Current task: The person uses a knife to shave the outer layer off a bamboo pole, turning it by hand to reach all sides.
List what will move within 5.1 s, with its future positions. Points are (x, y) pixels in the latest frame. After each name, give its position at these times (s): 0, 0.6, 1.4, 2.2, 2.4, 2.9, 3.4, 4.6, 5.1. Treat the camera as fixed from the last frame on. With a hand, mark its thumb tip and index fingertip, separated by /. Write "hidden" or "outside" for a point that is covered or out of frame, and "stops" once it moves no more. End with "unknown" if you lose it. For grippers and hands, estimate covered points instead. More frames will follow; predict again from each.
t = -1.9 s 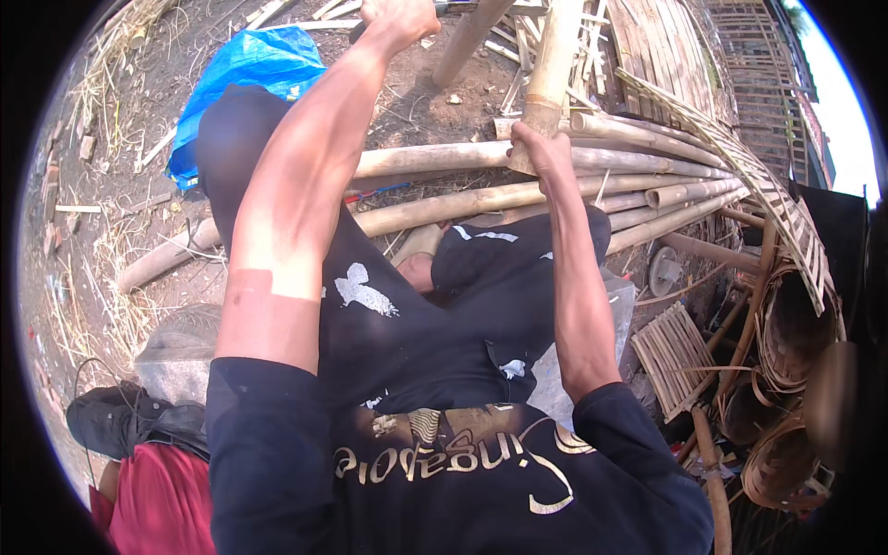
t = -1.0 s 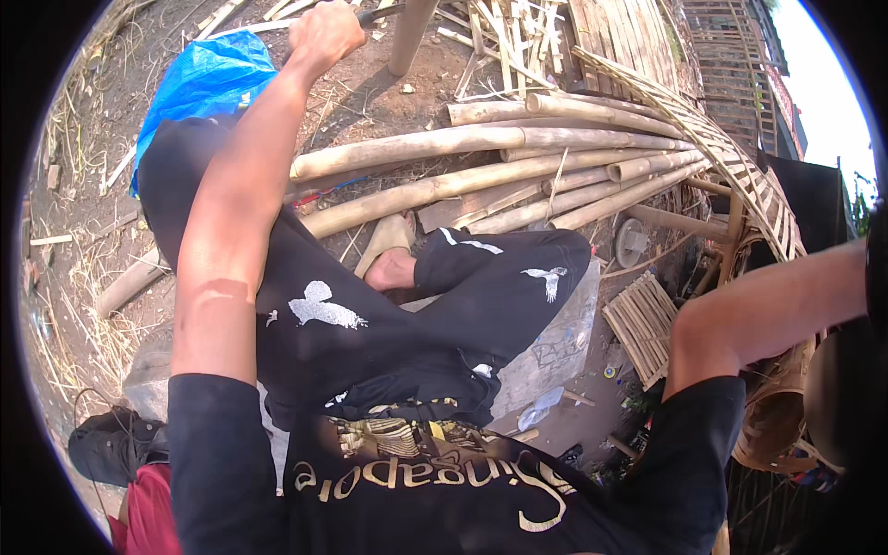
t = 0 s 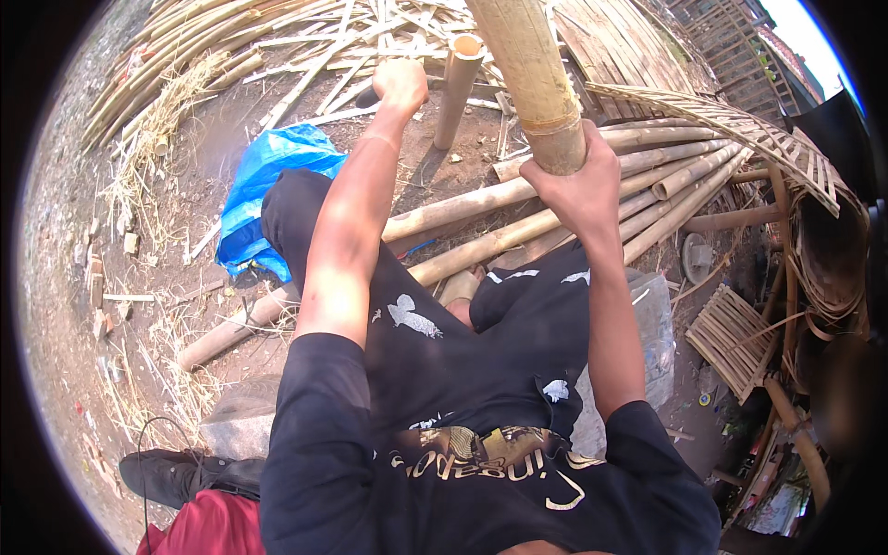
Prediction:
machete knife with dark handle: (433, 82) (394, 100) (386, 92) (445, 90) (463, 88) (514, 123) (551, 160) hidden hidden
short hollow bamboo tube: (457, 94) (429, 100) (426, 97) (468, 109) (482, 104) (519, 137) (542, 168) (573, 122) (580, 136)
tapered bamboo club: (520, 42) (680, 71) (530, 168) (527, 107) (534, 196) (615, 182) (673, 227) (750, 132) (649, 132)
left hand: (413, 89)/(410, 85) (379, 123)/(364, 117) (375, 103)/(365, 96) (429, 102)/(422, 77) (452, 95)/(444, 66) (523, 95)/(499, 91) (574, 136)/(560, 130) (594, 76)/(577, 76) (601, 93)/(584, 97)
right hand: (531, 160)/(558, 135) (666, 29)/(672, 34) (503, 215)/(504, 216) (512, 190)/(519, 189) (516, 241)/(515, 242) (594, 251)/(591, 252) (622, 295)/(626, 292) (705, 113)/(710, 116) (613, 182)/(612, 189)

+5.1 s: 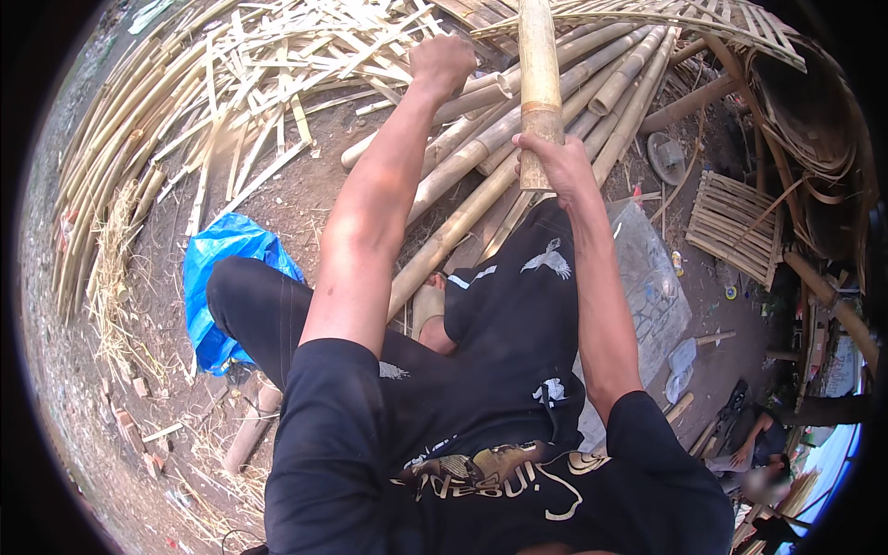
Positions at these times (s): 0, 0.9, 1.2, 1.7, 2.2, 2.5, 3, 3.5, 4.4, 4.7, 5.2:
machete knife with dark handle: hidden (321, 95) (308, 136) (346, 218) (387, 24) (820, 111) (784, 282) (762, 279) (725, 276) (701, 233) (693, 214)
short hollow bamboo tube: (469, 101) (353, 106) (345, 129) (371, 192) (443, 42) (762, 194) (755, 320) (737, 308) (705, 289) (680, 254) (665, 240)
tapered bamboo club: (538, 62) (478, 126) (425, 204) (427, 211) (433, 205) (412, 211) (418, 215) (416, 212) (481, 232) (635, 379) (808, 446)
left hand: (469, 44)/(455, 56) (282, 67)/(268, 103) (283, 122)/(252, 159) (329, 237)/(311, 233) (275, 6)/(209, 28) unknown
right hand: (519, 141)/(524, 146) (471, 221)/(483, 214) (437, 269)/(440, 269) (426, 254)/(424, 259) (412, 254)/(423, 255) (396, 256)/(401, 255) (389, 256)/(395, 258) (388, 257)/(395, 259) (473, 333)/(473, 326) (625, 486)/(612, 461) (738, 497)/(760, 482)

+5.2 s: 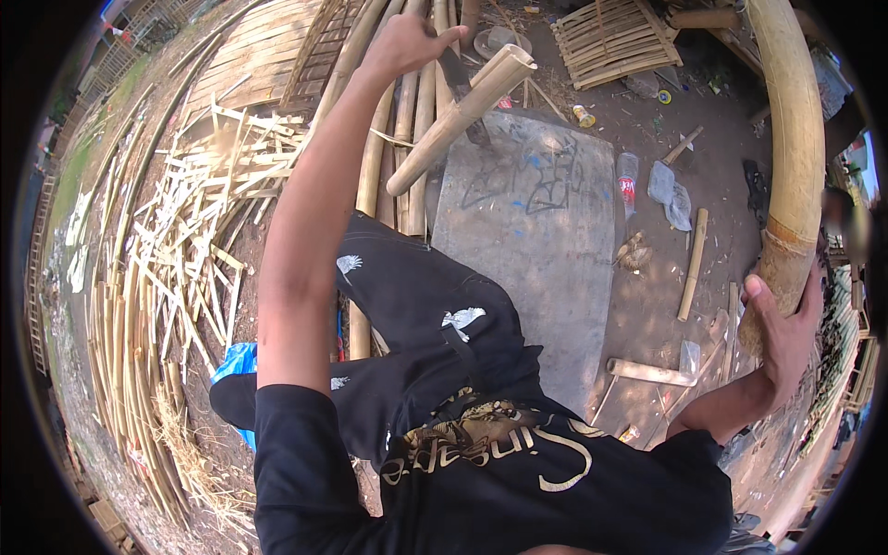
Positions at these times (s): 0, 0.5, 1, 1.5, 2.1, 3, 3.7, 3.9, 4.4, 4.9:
machete knife with dark handle: (458, 80) (392, 115) (331, 136) hidden hidden hidden (329, 115) (292, 140) (200, 222) (188, 281)
short hollow bamboo tube: (458, 121) (417, 137) (360, 140) (382, 148) (390, 131) (368, 150) (351, 139) (323, 174) (217, 211) (198, 264)
tapered bamboo club: (796, 146) (453, 70) (490, 57) (336, 65) (374, 62) (151, 113) (425, 23) (455, 6) (407, 60) (298, 128)
left hand: (463, 35)/(429, 46) (355, 83)/(351, 93) (288, 131)/(284, 149) (334, 90)/(335, 103) (349, 70)/(358, 90) (318, 75)/(322, 77) (330, 111)/(332, 142) (301, 147)/(306, 158) (202, 269)/(198, 268) (197, 314)/(194, 307)
right hand: (751, 281)/(778, 240) (490, 164)/(503, 152) (496, 155)/(510, 141) (413, 109)/(433, 78) (469, 97)/(481, 52) (313, 94)/(313, 39) (482, 155)/(500, 123) (487, 160)/(514, 128) (452, 187)/(475, 148) (369, 224)/(375, 201)

